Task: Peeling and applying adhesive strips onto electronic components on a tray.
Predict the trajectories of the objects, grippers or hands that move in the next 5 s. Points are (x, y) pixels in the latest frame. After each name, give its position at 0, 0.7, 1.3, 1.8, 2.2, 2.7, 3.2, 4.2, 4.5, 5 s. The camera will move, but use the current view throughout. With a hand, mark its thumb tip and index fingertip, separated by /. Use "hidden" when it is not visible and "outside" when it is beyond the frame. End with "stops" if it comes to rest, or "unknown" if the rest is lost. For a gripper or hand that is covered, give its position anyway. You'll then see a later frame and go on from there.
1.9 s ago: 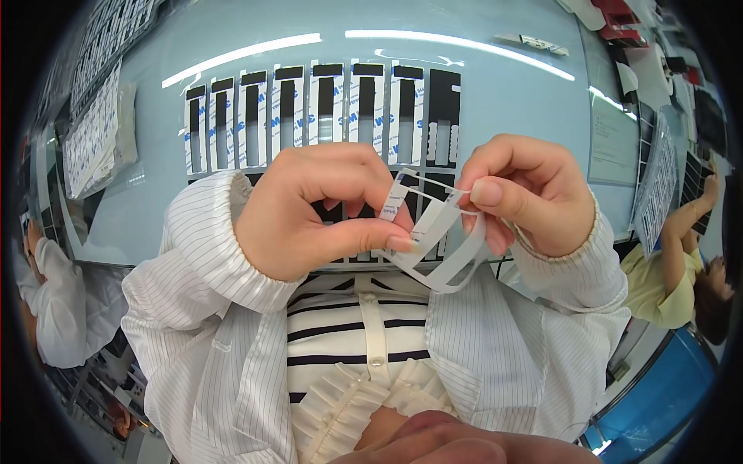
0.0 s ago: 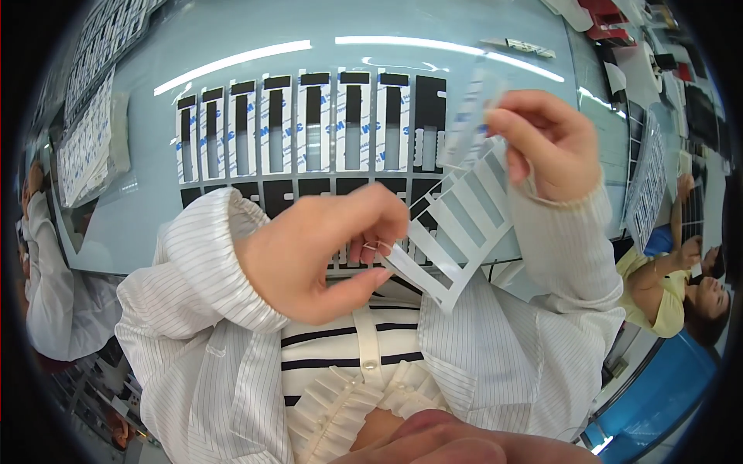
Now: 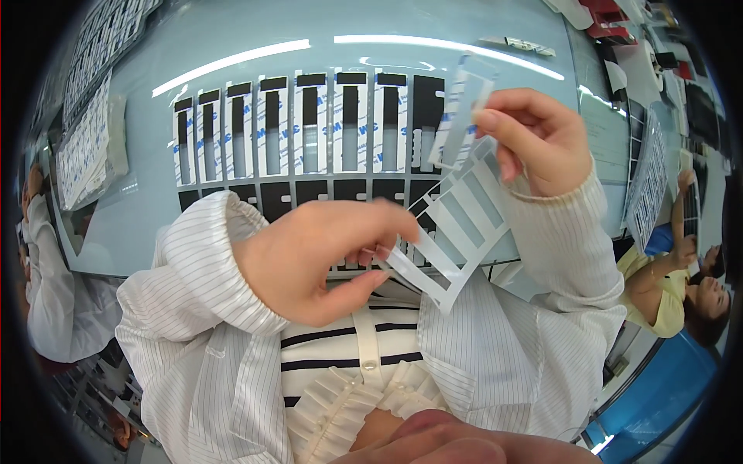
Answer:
white 3M adhesive frame strip: (461, 114) (440, 129) stops
left hand: (380, 270)/(383, 263) (364, 245)/(365, 238) (368, 235)/(360, 236) (365, 233)/(357, 235) (363, 235)/(360, 237) (362, 234)/(360, 237) (363, 234)/(360, 238) (361, 230)/(354, 238) stops
right hand: (488, 116)/(481, 103) (457, 134)/(453, 125) (457, 139)/(454, 127) (457, 136)/(453, 124) stops

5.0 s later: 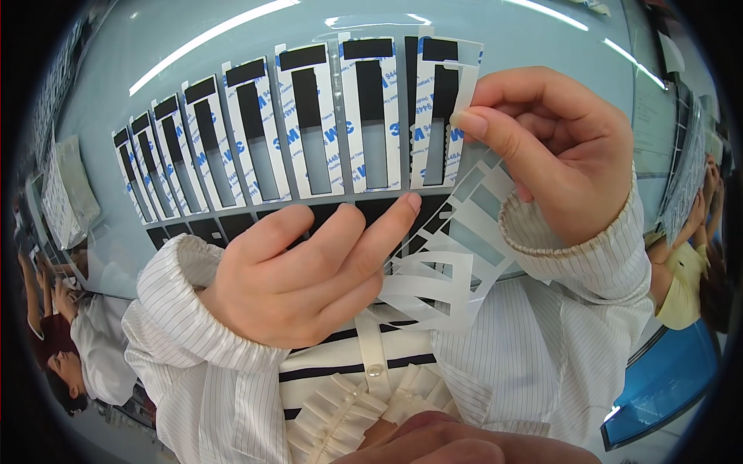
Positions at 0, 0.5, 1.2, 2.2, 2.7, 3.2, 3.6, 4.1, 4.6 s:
white 3M adhesive frame strip: (442, 116) (442, 118) (444, 117) (435, 119) (431, 114) stops
left hand: (345, 251)/(338, 268) (347, 250)/(338, 269) (348, 254)/(345, 265) (353, 252)/(350, 257) (354, 249)/(353, 251) (358, 250)/(350, 259) (362, 246)/(349, 261) (364, 247)/(353, 263) (371, 247)/(353, 267)

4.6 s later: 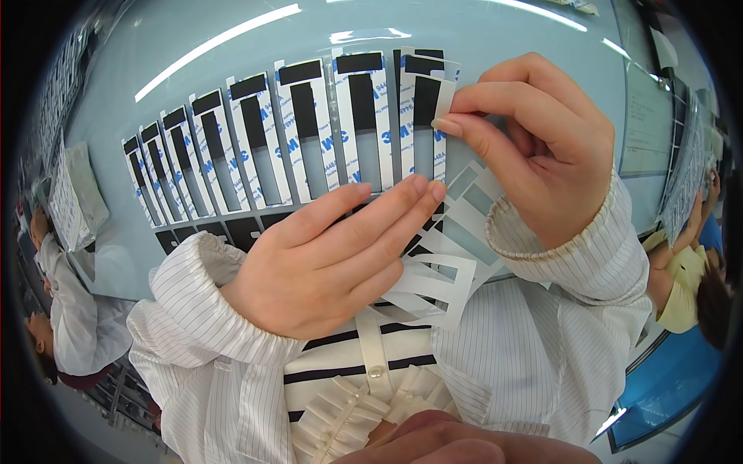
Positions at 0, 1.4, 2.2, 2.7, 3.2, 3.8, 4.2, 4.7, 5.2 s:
translucent release liner sheet: (453, 253) (460, 251) (460, 251) (462, 251) (465, 245) (464, 248) (462, 254) (479, 218) (473, 318)
left hand: (371, 251)/(353, 270) (370, 263)/(366, 252) (368, 263)/(360, 258) (367, 264)/(353, 268) (363, 260)/(349, 265) (371, 264)/(365, 256) (407, 239)/(418, 214) (439, 203)/(438, 179) (469, 373)/(468, 367)
right hand: (465, 120)/(463, 106) (444, 235)/(421, 104) (462, 247)/(422, 104) (473, 214)/(441, 88) (479, 194)/(446, 78) (465, 172)/(427, 52) (476, 183)/(448, 68) (518, 118)/outside (505, 283)/(491, 290)

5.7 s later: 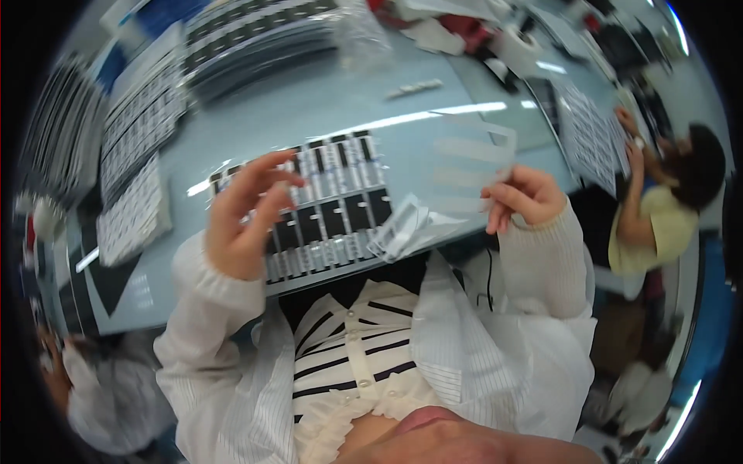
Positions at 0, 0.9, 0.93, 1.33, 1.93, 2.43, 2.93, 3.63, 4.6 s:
sheet of 3M adhesive strips: hidden hidden hidden (133, 212) (129, 217) (193, 278) (188, 288) (189, 282) (209, 300)
white 3M adhesive frame strip: hidden hidden hidden hidden hidden (257, 256) (251, 259) (243, 264) (251, 284)
left hand: (278, 190)/(289, 154) (135, 219)/(133, 216) (137, 215)/(134, 213) (161, 220)/(146, 202) (159, 214)/(153, 210) (253, 290)/(245, 281) (234, 253)/(222, 245) (225, 257)/(217, 257) (230, 286)/(223, 276)
right hand: (496, 186)/(485, 189) (433, 207)/(435, 181) (397, 221)/(398, 193) (261, 318)/(255, 295) (293, 247)/(288, 232) (245, 233)/(257, 252) (253, 240)/(247, 237) (250, 239)/(248, 240) (240, 266)/(245, 275)

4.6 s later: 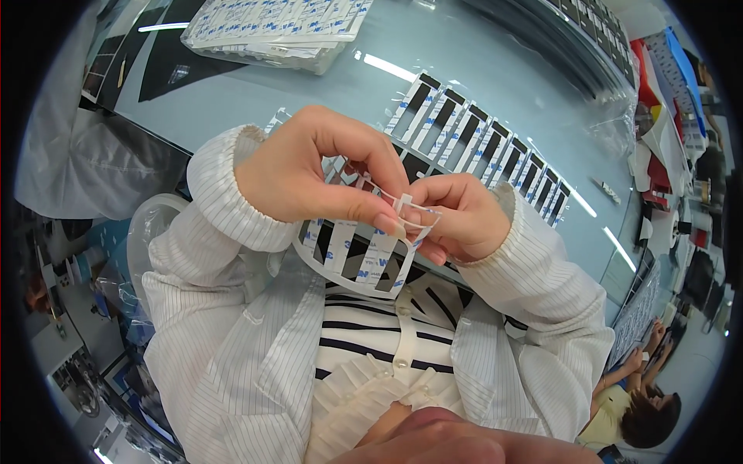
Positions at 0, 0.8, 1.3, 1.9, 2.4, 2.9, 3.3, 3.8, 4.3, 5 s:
sheet of 3M adhesive strips: (346, 232) (321, 191) (316, 190) (295, 212) (241, 178) (237, 177) (234, 175) (232, 173) (232, 173) (228, 179)
white 3M adhesive frame strip: (404, 246) (395, 197) (383, 212) (379, 239) (383, 184) (381, 182) (378, 183) (380, 183) (379, 182) (372, 185)
left hand: (383, 233)/(380, 209) (357, 168)/(350, 158) (351, 146)/(323, 149) (319, 179)/(306, 175) (314, 250)/(307, 239) (309, 241)/(305, 237) (309, 236)/(301, 237) (307, 238)/(301, 239) (305, 237)/(296, 238) (302, 230)/(292, 237)
right hand: (403, 212)/(387, 217) (421, 211)/(421, 195) (421, 249)/(404, 241) (429, 245)/(428, 221) (406, 177)/(409, 165) (402, 180)/(408, 169) (399, 181)/(403, 168) (401, 182)/(405, 169) (401, 179)/(405, 166) (394, 184)/(399, 171)

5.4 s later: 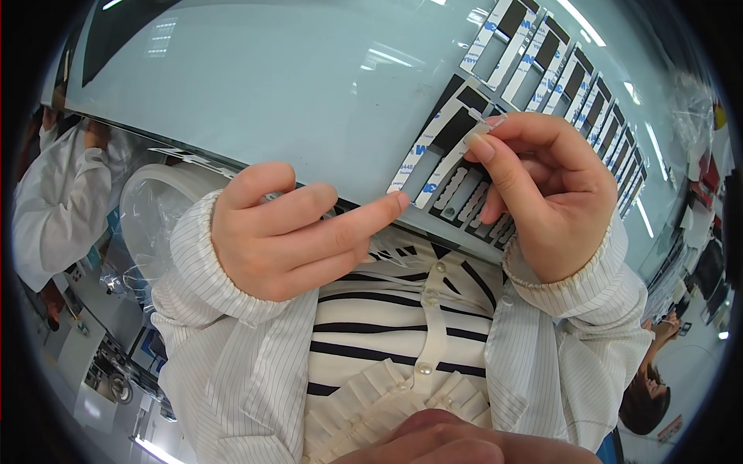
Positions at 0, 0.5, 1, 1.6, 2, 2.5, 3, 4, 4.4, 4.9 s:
sheet of 3M adhesive strips: (209, 164) (227, 158) (236, 157) (242, 161) (233, 164) (230, 162) (230, 164) (452, 258) (460, 286) (440, 321)
white 3M adhesive frame strip: (442, 147) (453, 141) (451, 139) (447, 138) (448, 135) (454, 133) stops
white 3M adhesive frame strip: hidden hidden hidden hidden hidden hidden hidden (512, 270) (512, 294) (490, 318)
left hand: (355, 218)/(330, 229) (367, 219)/(359, 225) (383, 211)/(379, 218) (390, 218)/(382, 223) (388, 227)/(381, 230) (389, 228)/(383, 230) (385, 231)/(379, 230) (419, 226)/(419, 226) (452, 265)/(449, 254) (466, 320)/(467, 302)
right hand: (483, 150)/(488, 129) (496, 148)/(497, 129) (500, 139)/(507, 119) (498, 133)/(502, 123) (511, 122)/(533, 98) (456, 257)/(443, 125) (447, 195)/(462, 84) (520, 271)/(518, 230) (525, 243)/(503, 256) (489, 261)/(472, 239)

